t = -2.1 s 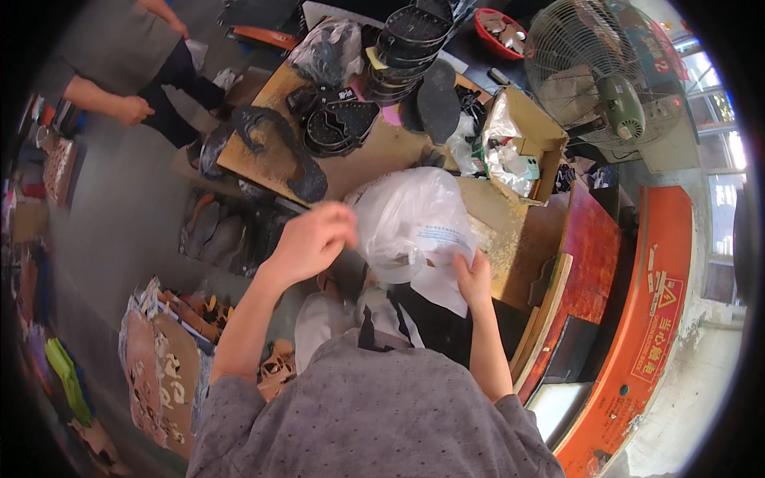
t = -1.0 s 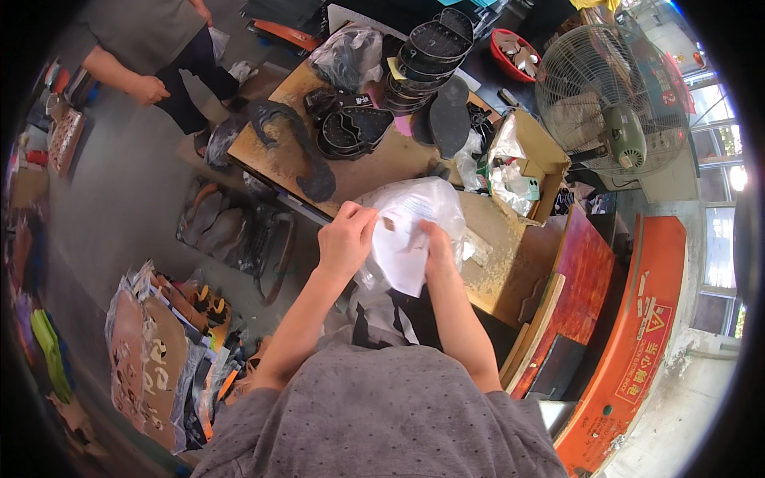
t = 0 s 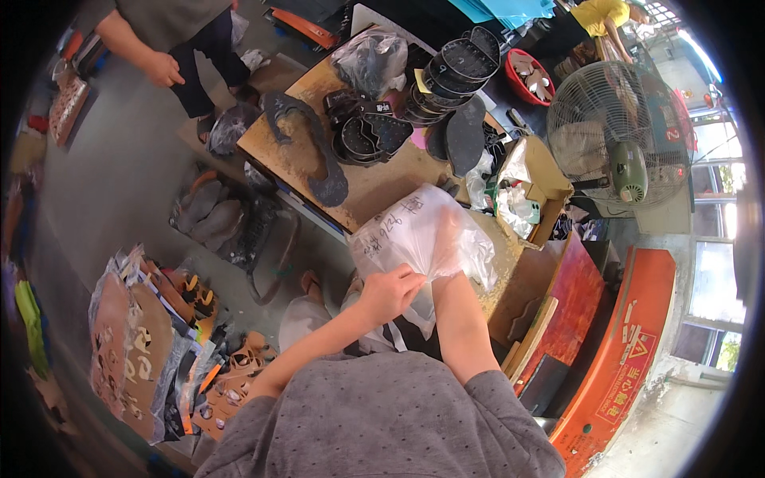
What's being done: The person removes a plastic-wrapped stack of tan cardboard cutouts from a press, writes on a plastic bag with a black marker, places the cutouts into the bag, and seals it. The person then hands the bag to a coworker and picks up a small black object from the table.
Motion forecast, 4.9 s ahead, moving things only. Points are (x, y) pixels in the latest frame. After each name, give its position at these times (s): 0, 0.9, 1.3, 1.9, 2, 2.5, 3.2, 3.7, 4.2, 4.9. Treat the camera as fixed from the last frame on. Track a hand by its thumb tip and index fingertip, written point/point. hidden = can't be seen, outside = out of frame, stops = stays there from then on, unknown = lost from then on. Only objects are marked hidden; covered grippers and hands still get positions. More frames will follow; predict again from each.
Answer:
translucent white plastic bag of cutouts: (418, 243) (418, 242) (407, 260) (437, 238) (436, 243) (421, 249) (407, 242) (425, 228) (416, 239) (412, 245)
left hand: (418, 283)/(422, 279) (462, 244)/(459, 241) (471, 238)/(464, 229) (455, 261)/(472, 237) (458, 261)/(469, 244) (458, 218)/(456, 241) (437, 250)/(440, 245) (404, 232)/(402, 230) (455, 226)/(448, 233) (439, 244)/(441, 242)
right hand: (428, 214)/(421, 212) (448, 315)/(444, 310) (410, 227)/(406, 217) (471, 252)/(472, 240) (464, 257)/(463, 242) (462, 229)/(459, 229) (459, 229)/(449, 224) (456, 231)/(456, 234) (444, 227)/(447, 226) (447, 248)/(447, 226)

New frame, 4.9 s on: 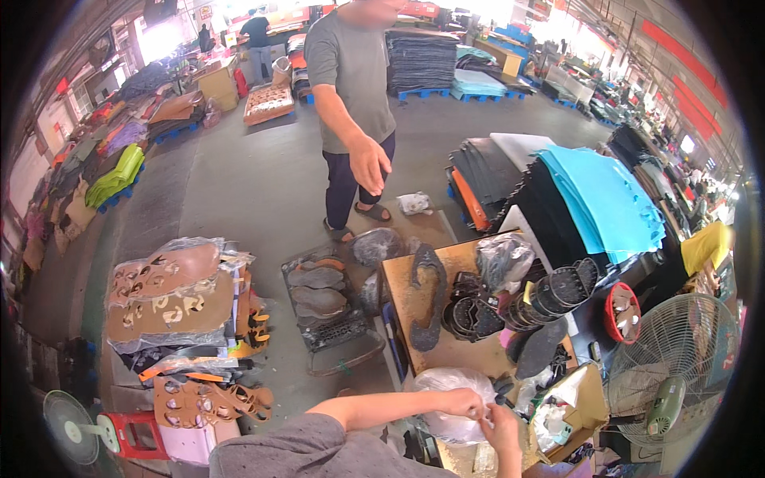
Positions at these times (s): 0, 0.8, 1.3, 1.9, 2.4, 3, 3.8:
translucent white plastic bag of cutouts: (454, 406) (451, 406) (452, 391) (455, 406) (453, 386) (361, 246) (426, 121)
left hand: (473, 417)/(476, 417) (483, 410)/(482, 406) (485, 400)/(490, 396) (460, 417)/(464, 413) (352, 77)/(314, 17) (279, 322)/(281, 319) (362, 392)/(370, 392)
right hand: (477, 422)/(488, 406) (480, 411)/(479, 407) (482, 394)/(478, 389) (477, 407)/(475, 407) (483, 388)/(483, 380) (385, 222)/(381, 224) (358, 378)/(359, 379)

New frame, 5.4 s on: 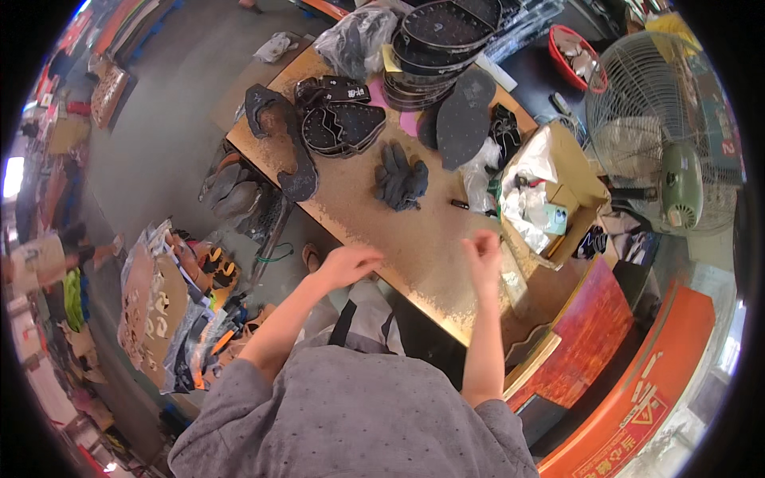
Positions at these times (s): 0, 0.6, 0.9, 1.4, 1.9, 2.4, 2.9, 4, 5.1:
left hand: (370, 266)/(374, 255) (342, 239)/(348, 228) (300, 279)/(305, 275) (343, 326)/(348, 324) (348, 325)/(350, 321) (317, 300)/(319, 297) (329, 330)/(331, 327) (306, 276)/(307, 265) (242, 391)/(234, 386)
right hand: (468, 243)/(472, 240) (358, 243)/(358, 239) (338, 279)/(318, 282) (366, 342)/(365, 342) (463, 353)/(462, 354) (496, 306)/(495, 307) (442, 335)/(440, 338) (421, 186)/(425, 198) (266, 283)/(267, 279)

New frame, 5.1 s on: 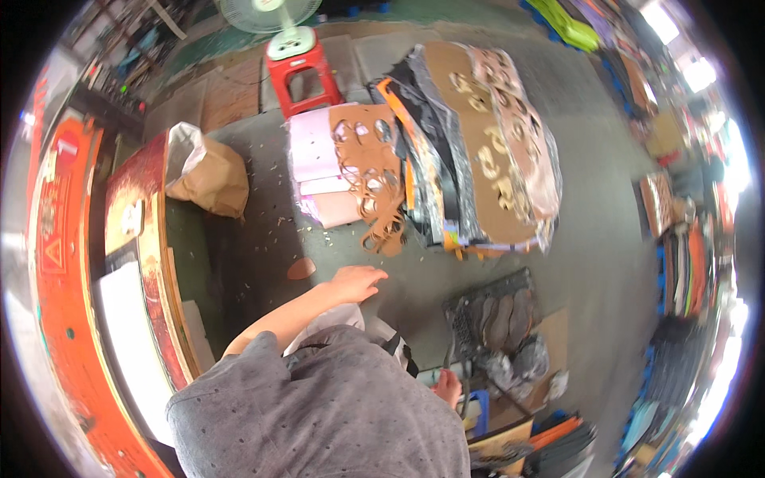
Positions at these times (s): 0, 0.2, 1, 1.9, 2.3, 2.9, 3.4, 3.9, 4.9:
black cutting die with white pad: (132, 219) (132, 219) (132, 219) (140, 211) (137, 209) (253, 212) (291, 260) (187, 255) (195, 230)
left hand: (376, 292)/(387, 278) (335, 263)/(339, 248) (182, 306)/(173, 301) (155, 209)/(132, 202) (145, 206)/(129, 197) (231, 187)/(277, 178) (280, 241)/(297, 231) (174, 256)/(200, 224) (180, 237)/(196, 223)
right hand: (438, 378)/(439, 374) (436, 344)/(437, 341) (150, 211)/(154, 200) (346, 265)/(351, 261) (370, 298)/(375, 294) (382, 361)/(386, 359) (450, 341)/(450, 342) (324, 203)/(325, 202) (134, 100)/(134, 102)

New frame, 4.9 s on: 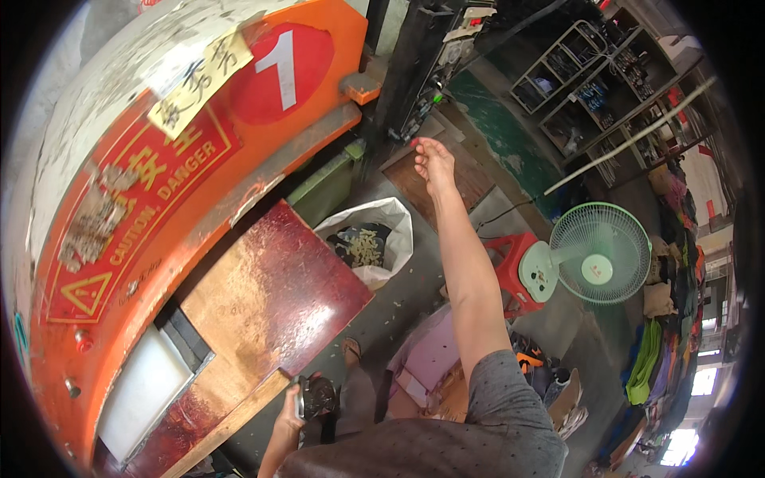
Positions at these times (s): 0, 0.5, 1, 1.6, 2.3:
black cutting die with white pad: (316, 398) (313, 393) (317, 392) outside outside
left hand: (295, 384)/(319, 376) (293, 377)/(317, 369) (334, 382)/(336, 389) outside outside
right hand: (425, 141)/(420, 139) (425, 264)/(422, 262) outside outside outside

